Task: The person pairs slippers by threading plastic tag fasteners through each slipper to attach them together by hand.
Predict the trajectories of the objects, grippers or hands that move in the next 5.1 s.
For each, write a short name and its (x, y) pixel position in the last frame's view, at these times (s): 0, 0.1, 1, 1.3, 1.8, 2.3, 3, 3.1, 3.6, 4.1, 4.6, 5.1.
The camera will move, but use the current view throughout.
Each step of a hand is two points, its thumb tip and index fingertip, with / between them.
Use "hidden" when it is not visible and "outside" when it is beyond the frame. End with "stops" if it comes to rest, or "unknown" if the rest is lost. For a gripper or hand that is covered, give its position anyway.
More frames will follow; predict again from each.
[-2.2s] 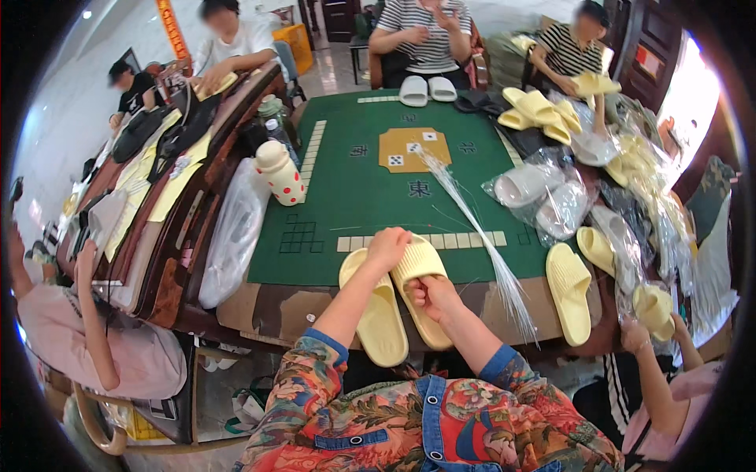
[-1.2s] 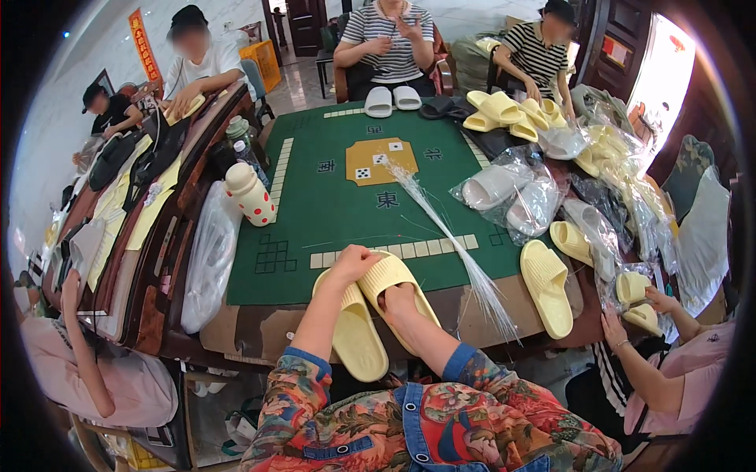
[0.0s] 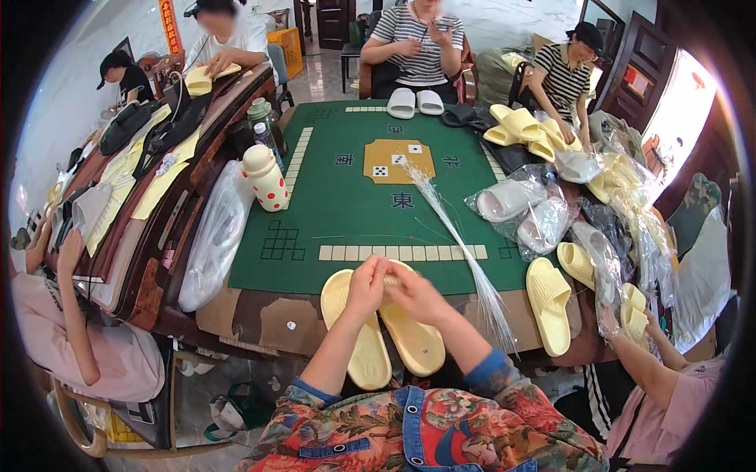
pale yellow slipper: (358, 334) (358, 334) (358, 334) (358, 334) (358, 334) (350, 317) (240, 286) (241, 283) (259, 274) (259, 274) (259, 274) hidden
pale yellow slipper: (412, 324) (412, 324) (412, 324) (412, 324) (412, 324) (401, 330) (279, 297) (280, 295) (287, 291) (287, 291) (287, 291) hidden
thin clear plastic tag fastener: (386, 270) (378, 269) (384, 255) (389, 263) hidden hidden hidden hidden hidden hidden hidden hidden
left hand: (384, 259)/(386, 270) (371, 260)/(380, 271) (366, 261)/(368, 262) (371, 265)/(370, 260) (381, 336)/(369, 331) (383, 321)/(362, 297) (260, 285)/(250, 276) (262, 283)/(250, 274) (273, 414)/(331, 413) (324, 420)/(340, 438) (286, 399)/(318, 429) (383, 308)/(384, 347)
right hand: (393, 284)/(390, 268) (382, 279)/(378, 267) (398, 255)/(395, 249) (404, 253)/(400, 247) (432, 250)/(425, 250) (421, 264)/(414, 263) (569, 246)/(557, 242) (557, 249)/(545, 247) (436, 306)/(429, 308) (491, 332)/(485, 334) (562, 299)/(571, 295) (568, 272)/(571, 274)

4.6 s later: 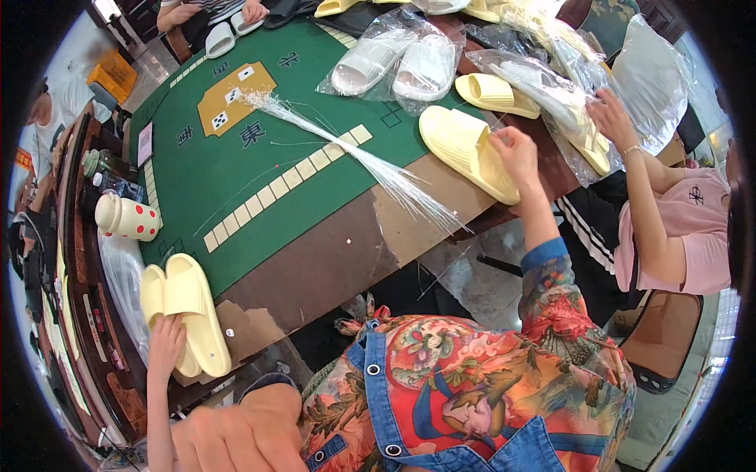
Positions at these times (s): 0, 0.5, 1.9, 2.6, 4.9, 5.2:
pale yellow slipper: (496, 96) (475, 101) (235, 266) (232, 306) (249, 296) (251, 294)
pale yellow slipper: (469, 152) (469, 152) (286, 238) (276, 250) stops
thin clear plastic tag fastener: hidden hidden hidden (281, 295) (237, 293) (239, 294)
left hand: outside (259, 287)/(295, 322) (263, 278)/(210, 274) (280, 295)/(277, 288) (202, 273)/(211, 281) (214, 257)/(212, 275)
right hand: (490, 139)/(499, 131) (483, 107)/(488, 108) (273, 246)/(284, 239) (287, 300)/(291, 312) (242, 291)/(241, 296) (239, 296)/(239, 303)

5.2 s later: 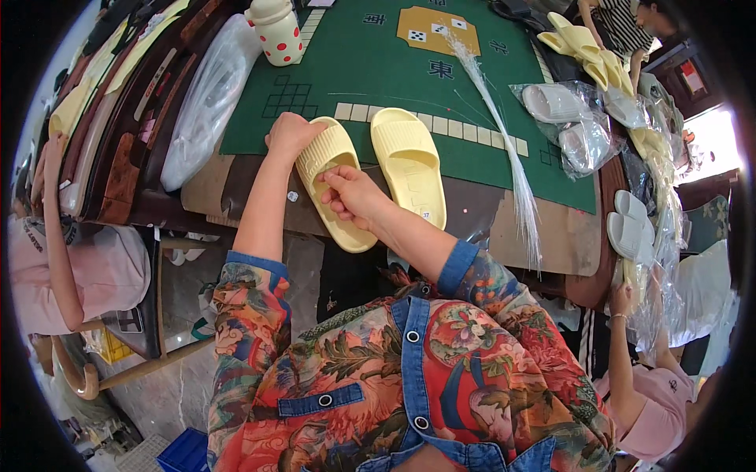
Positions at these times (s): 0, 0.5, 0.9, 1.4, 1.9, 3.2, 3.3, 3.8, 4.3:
pale yellow slipper: (409, 168) (409, 168) (410, 179) (399, 205) (399, 194) (400, 196) (399, 194) (407, 185) (391, 180)
thin clear plastic tag fastener: (320, 172) (357, 154) (419, 167) (394, 158) (399, 139) (394, 142) (394, 140) (392, 129) (386, 113)
left hand: (322, 125)/(303, 137) (327, 77)/(328, 93) (402, 120)/(391, 126) (401, 133)/(387, 140) (403, 134)/(394, 146) (397, 130)/(390, 146) (396, 130)/(391, 147) (379, 107)/(388, 121) (384, 105)/(393, 110)
right hand: (327, 173)/(319, 179) (438, 193)/(426, 186) (458, 180)/(444, 176) (392, 193)/(387, 202) (395, 170)/(396, 159) (388, 169)/(389, 157) (390, 169)/(389, 157) (400, 177)/(399, 167) (383, 127)/(383, 101)

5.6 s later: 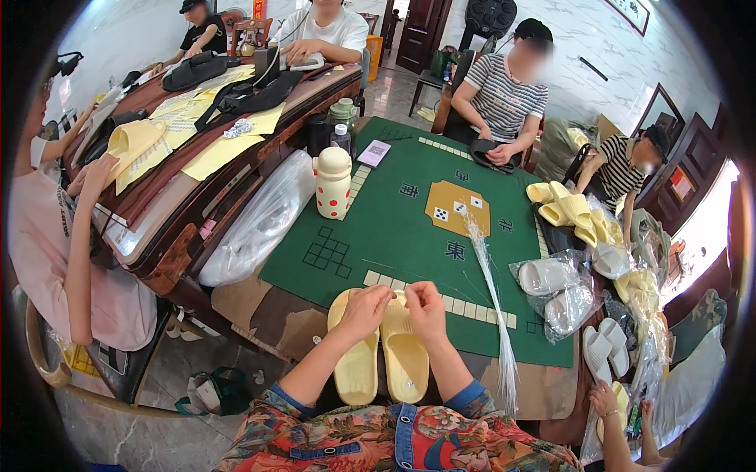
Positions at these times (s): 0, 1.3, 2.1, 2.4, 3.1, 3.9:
pale yellow slipper: (356, 350) (351, 342) (336, 297) (279, 274) (299, 271) (513, 328)
pale yellow slipper: (405, 350) (405, 350) (366, 336) (315, 302) (325, 308) (514, 344)
left hand: (390, 296)/(389, 297) (379, 363)/(364, 352) (354, 316)/(351, 307) (288, 287)/(284, 275) (317, 288)/(311, 276) (487, 426)/(516, 441)
right hand: (408, 290)/(409, 290) (561, 290)/(558, 294) (484, 337)/(476, 341) (471, 335)/(465, 339) (485, 356)/(477, 360) (539, 338)/(553, 328)

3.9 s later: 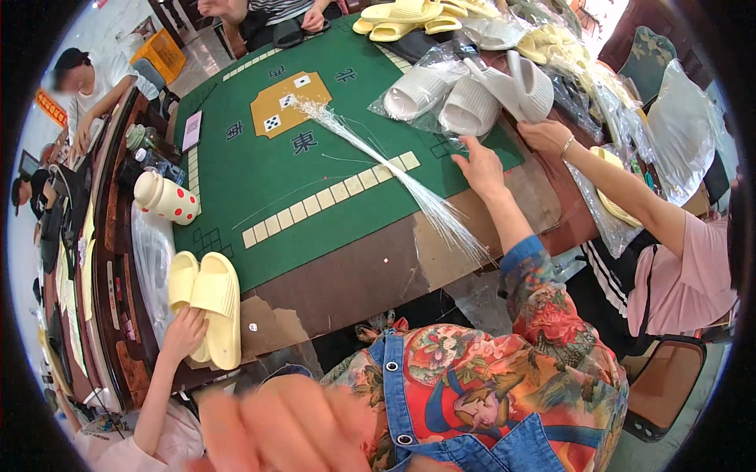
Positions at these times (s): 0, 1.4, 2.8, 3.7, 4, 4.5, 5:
light gray slipper: hidden (483, 123) (279, 300) (298, 290) (293, 289) stops
light gray slipper: hidden (484, 70) (324, 243) stops
thin clear plastic tag fastener: hidden hidden (314, 315) (277, 271) (263, 250) stops
left hand: (187, 461)/outside (363, 293)/(371, 294) (315, 316)/(321, 316) (260, 251)/(263, 257) (262, 248)/(271, 252) (259, 260)/(267, 260) (257, 260)/(265, 253)
right hand: (456, 156)/(465, 137) (499, 90)/(497, 86) (312, 309)/(321, 332) (288, 284)/(289, 289) (275, 275)/(275, 276) (277, 277)/(274, 278) (274, 279)/(275, 284)

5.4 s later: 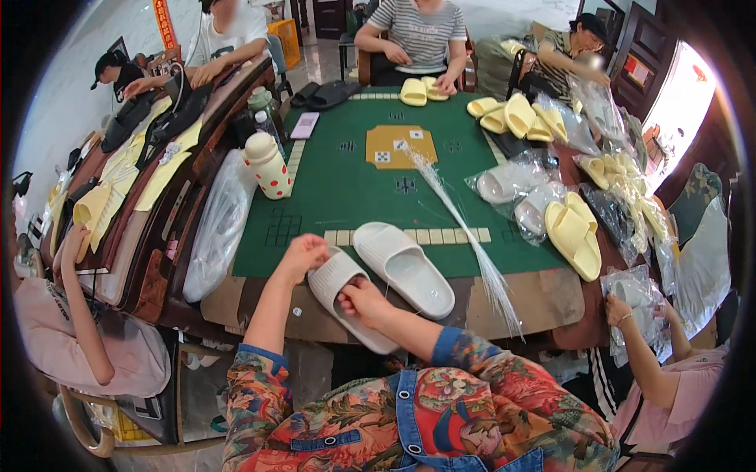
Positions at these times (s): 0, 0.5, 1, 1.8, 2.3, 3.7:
light gray slipper: (351, 297) (366, 298) stops
light gray slipper: (403, 269) (403, 269) (403, 269) (415, 269) (413, 275) (401, 292)
thin clear plastic tag fastener: (332, 260) (374, 276) (385, 276) (390, 235) (380, 238) (365, 238)
left hand: (325, 246)/(325, 245) (350, 218)/(349, 216) (363, 221)/(364, 220) (385, 231)/(385, 228) (366, 229)/(366, 228) (357, 229)/(356, 225)
right hand: (340, 284)/(340, 286) (434, 272)/(422, 264) (419, 294)/(415, 304) (403, 268)/(402, 269) (391, 251)/(393, 233) (375, 238)/(373, 236)

